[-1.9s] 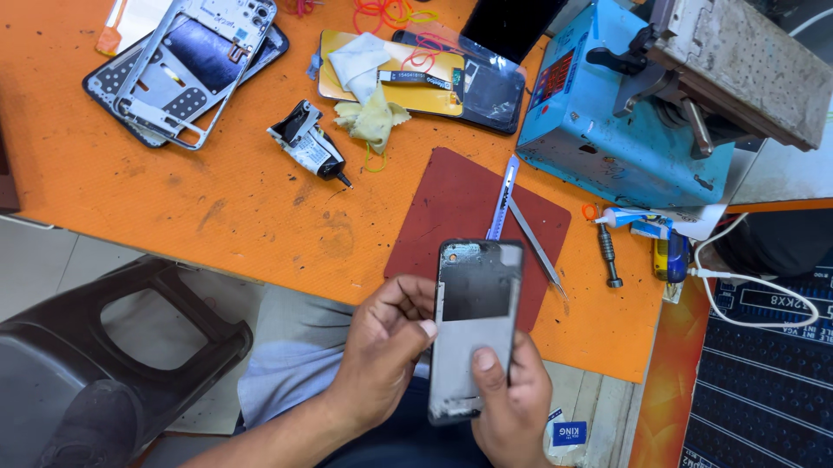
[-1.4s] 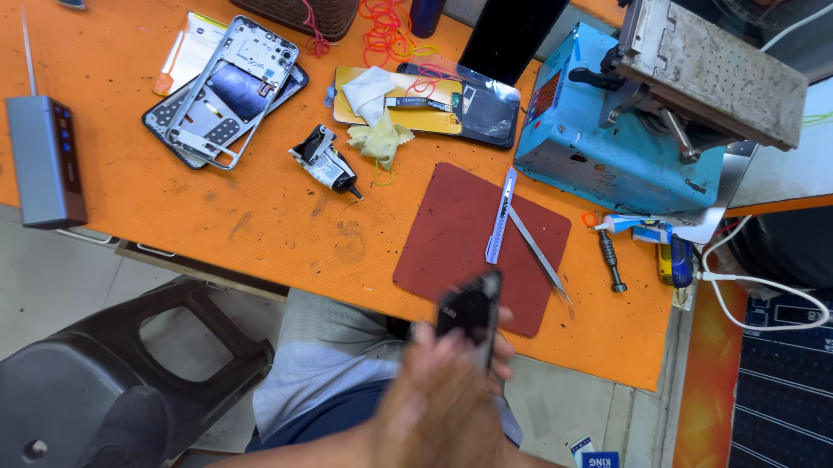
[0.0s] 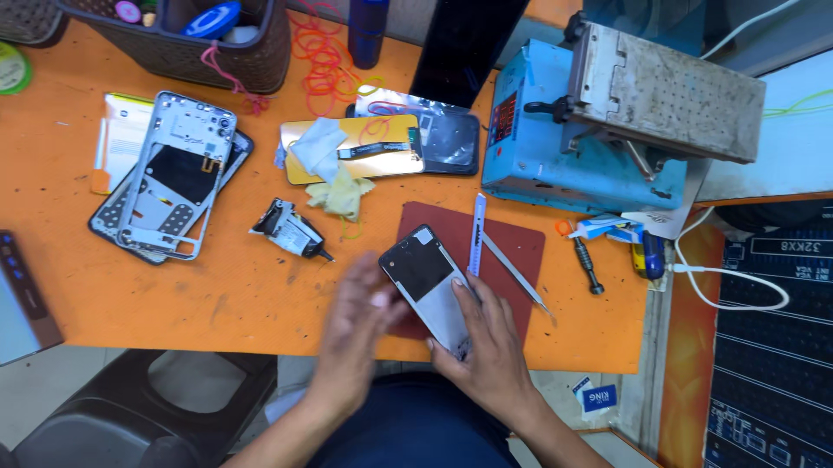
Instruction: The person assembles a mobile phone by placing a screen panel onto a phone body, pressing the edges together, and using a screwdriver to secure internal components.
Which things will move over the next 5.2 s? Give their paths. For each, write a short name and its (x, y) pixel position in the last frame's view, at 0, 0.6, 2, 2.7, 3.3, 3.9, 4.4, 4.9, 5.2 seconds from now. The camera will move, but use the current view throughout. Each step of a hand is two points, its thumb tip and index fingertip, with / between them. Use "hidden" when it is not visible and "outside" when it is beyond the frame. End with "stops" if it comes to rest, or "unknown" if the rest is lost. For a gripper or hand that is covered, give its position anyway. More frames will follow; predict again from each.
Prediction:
replacement screen panel with yellow backing: (354, 148) (354, 148) (366, 135) (365, 215) (365, 177) stops
white cloth: (319, 147) (319, 147) (334, 133) (324, 66) stops
metal tweezers: (513, 270) (536, 242) (378, 82) stops
left hand: (379, 298)/(370, 258) (389, 298)/(391, 281) (379, 312)/(380, 294) (347, 229)/(360, 219) (398, 307)/(391, 282) (460, 334)/(439, 333) (473, 320)/(451, 323) (484, 317)/(468, 319) (476, 314)/(465, 322)
right hand: (430, 344)/(456, 276) (534, 267)/(541, 254) (396, 159)/(386, 133) (446, 240)/(446, 223) (490, 323)/(493, 322) (451, 329)/(459, 317) (463, 320)/(478, 324) (471, 319)/(499, 335) (468, 325)/(491, 332)

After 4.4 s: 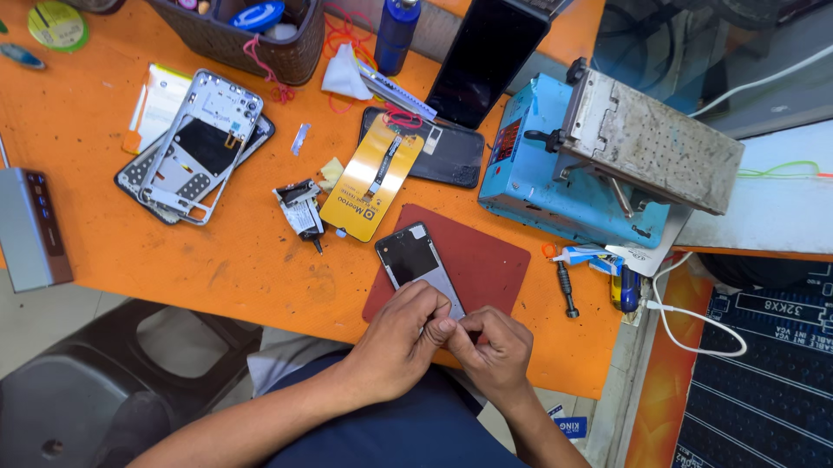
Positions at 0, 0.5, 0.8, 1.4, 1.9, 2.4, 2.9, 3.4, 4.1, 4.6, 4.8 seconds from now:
opened phone body: (419, 277) (419, 277) (419, 277) (419, 277) (419, 277) (419, 277) (419, 277) (419, 277) (419, 277) (448, 275) (434, 287)
replacement screen panel with yellow backing: (372, 178) (372, 178) (372, 178) (390, 174) (398, 246) (496, 346) (575, 335) (524, 294) (526, 298) (523, 311) (552, 316)
yellow cleaning cloth: (332, 172) (332, 172) (332, 172) hidden hidden (459, 360) (511, 356) (473, 325) (349, 203) stops
left hand: (456, 320)/(436, 321) (466, 319)/(452, 320) (460, 315)/(448, 323) (382, 170)/(355, 127) (379, 236)/(390, 232) (471, 326)/(478, 336) (385, 247)/(386, 245) (473, 355)/(461, 334) (379, 261)/(354, 221) (442, 279)/(435, 244) (417, 281)/(412, 243)
right hand: (447, 322)/(460, 328) (455, 321)/(479, 340) (451, 326)/(471, 335) (440, 327)/(443, 324) (443, 309)/(475, 272) (471, 352)/(526, 324) (545, 365)/(569, 280) (498, 321)/(519, 255) (530, 309)/(505, 270) (547, 316)/(496, 287) (584, 325)/(523, 288)

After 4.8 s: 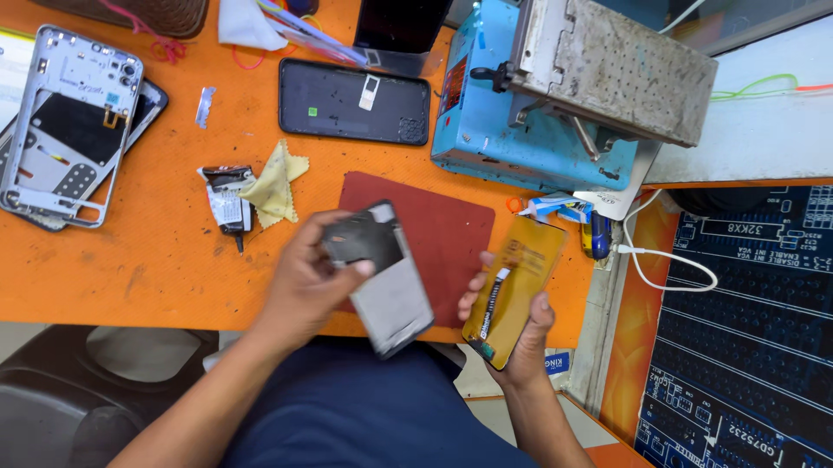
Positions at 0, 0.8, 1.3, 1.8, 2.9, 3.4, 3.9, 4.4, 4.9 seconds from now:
opened phone body: (379, 278) (310, 282) (256, 291) (270, 292) (266, 297) (271, 297) (289, 301) (295, 304) (305, 298)
replacement screen panel with yellow backing: (514, 292) (414, 309) (427, 330) (437, 328) (427, 348) (421, 341) (406, 333) (417, 315) (405, 305)
left hand: (365, 268)/(355, 224) (285, 246)/(360, 217) (247, 266)/(347, 207) (239, 244)/(360, 206) (265, 247)/(363, 208) (274, 244)/(367, 210) (296, 243)/(375, 221) (309, 251)/(371, 223) (338, 254)/(370, 226)
right hand: (550, 297)/(485, 258) (397, 347)/(422, 269) (416, 373)/(421, 286) (444, 365)/(424, 290) (432, 320)/(405, 314) (427, 315)/(394, 282) (413, 319)/(402, 285) (414, 308)/(400, 253) (389, 330)/(403, 258)

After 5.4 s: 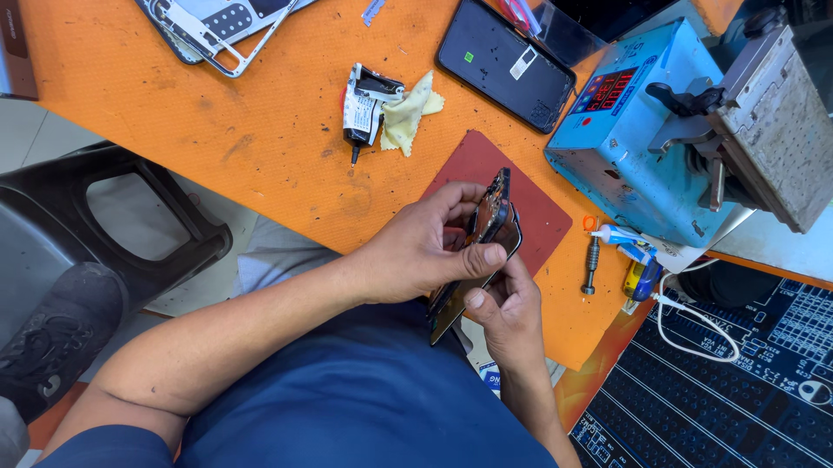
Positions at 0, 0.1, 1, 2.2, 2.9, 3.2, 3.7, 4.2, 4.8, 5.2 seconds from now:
opened phone body: (479, 237) (466, 241) (461, 244) (458, 253) (468, 249) (464, 252) (460, 237) (451, 236) (474, 308) (458, 326)
replacement screen panel with yellow backing: (474, 279) (476, 275) (467, 275) (468, 254) (471, 250) (471, 250) (463, 234) (452, 233) hidden hidden
left hand: (494, 258)/(492, 200) (486, 244)/(492, 198) (482, 222)/(489, 199) (480, 230)/(495, 214) (472, 262)/(502, 226) (467, 260)/(468, 245) (436, 204)/(446, 189) (432, 212)/(433, 189) (482, 338)/(489, 329) (441, 362)/(474, 333)
right hand: (473, 295)/(475, 250) (474, 294)/(477, 245) (456, 295)/(494, 222) (452, 277)/(505, 210) (432, 280)/(497, 215) (445, 276)/(509, 227) (510, 308)/(493, 285) (494, 294)/(483, 306) (516, 272)/(482, 253) (521, 304)/(477, 251)

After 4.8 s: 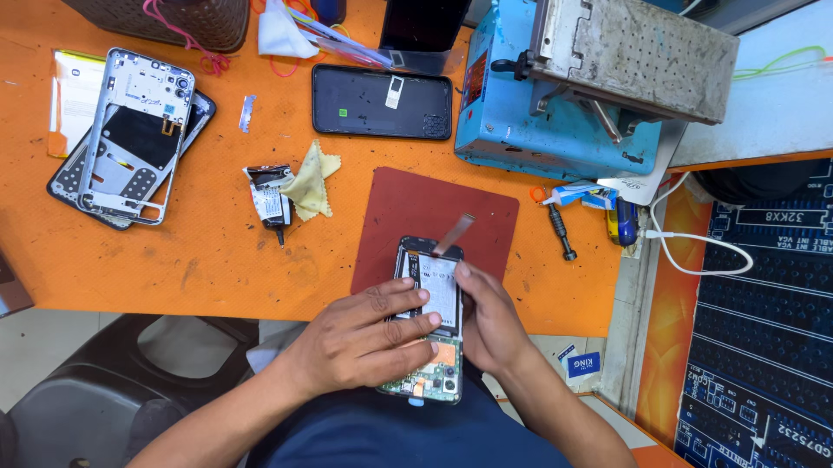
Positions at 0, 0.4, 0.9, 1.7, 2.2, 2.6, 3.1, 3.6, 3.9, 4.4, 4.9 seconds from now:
opened phone body: (427, 321) (403, 347) (385, 253) (407, 301) (408, 305) (409, 305) (405, 307) (405, 318) (404, 323) (406, 322) (391, 271)
left hand: (429, 349)/(423, 340) (388, 387)/(401, 352) (384, 273)/(394, 252) (411, 337)/(403, 290) (409, 344)/(393, 275) (409, 346)/(392, 279) (411, 351)/(400, 288) (403, 339)/(398, 295) (403, 339)/(399, 301) (408, 344)/(402, 297) (372, 304)/(374, 245)
right hand: (464, 270)/(433, 264) (462, 302)/(414, 269) (432, 311)/(432, 283) (419, 300)/(418, 264) (413, 305)/(415, 268) (413, 307)/(416, 268) (408, 309)/(412, 272) (412, 309)/(414, 272) (435, 301)/(423, 261) (429, 295)/(433, 246) (387, 327)/(418, 233)

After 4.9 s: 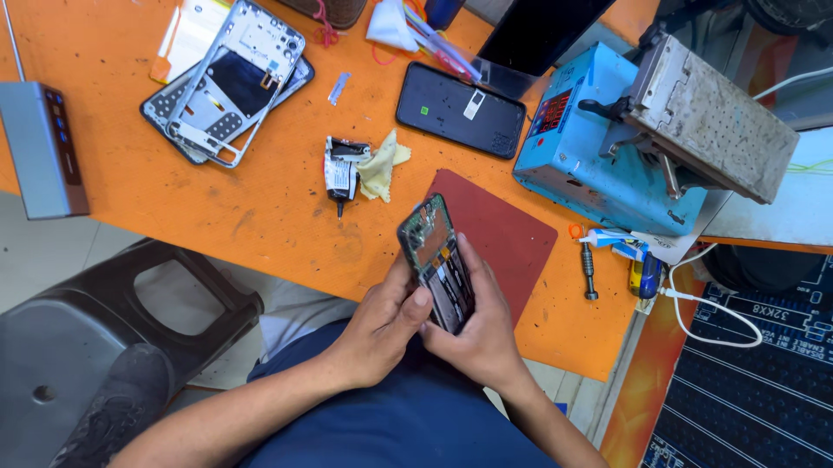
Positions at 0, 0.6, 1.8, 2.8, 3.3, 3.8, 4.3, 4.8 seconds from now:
replacement screen panel with yellow backing: hidden (432, 282) (430, 277) (426, 255) (421, 250) (427, 275) stops
left hand: (425, 291)/(428, 238) (418, 267)/(440, 265) (421, 259)/(429, 254) (419, 264)/(429, 257) (416, 255)/(423, 248) (431, 250)/(435, 247) stops
right hand: (418, 320)/(468, 237) (468, 319)/(442, 283) (454, 280)/(448, 277) (454, 237)/(450, 234) (457, 243)/(452, 242) (460, 263)/(455, 262) stops

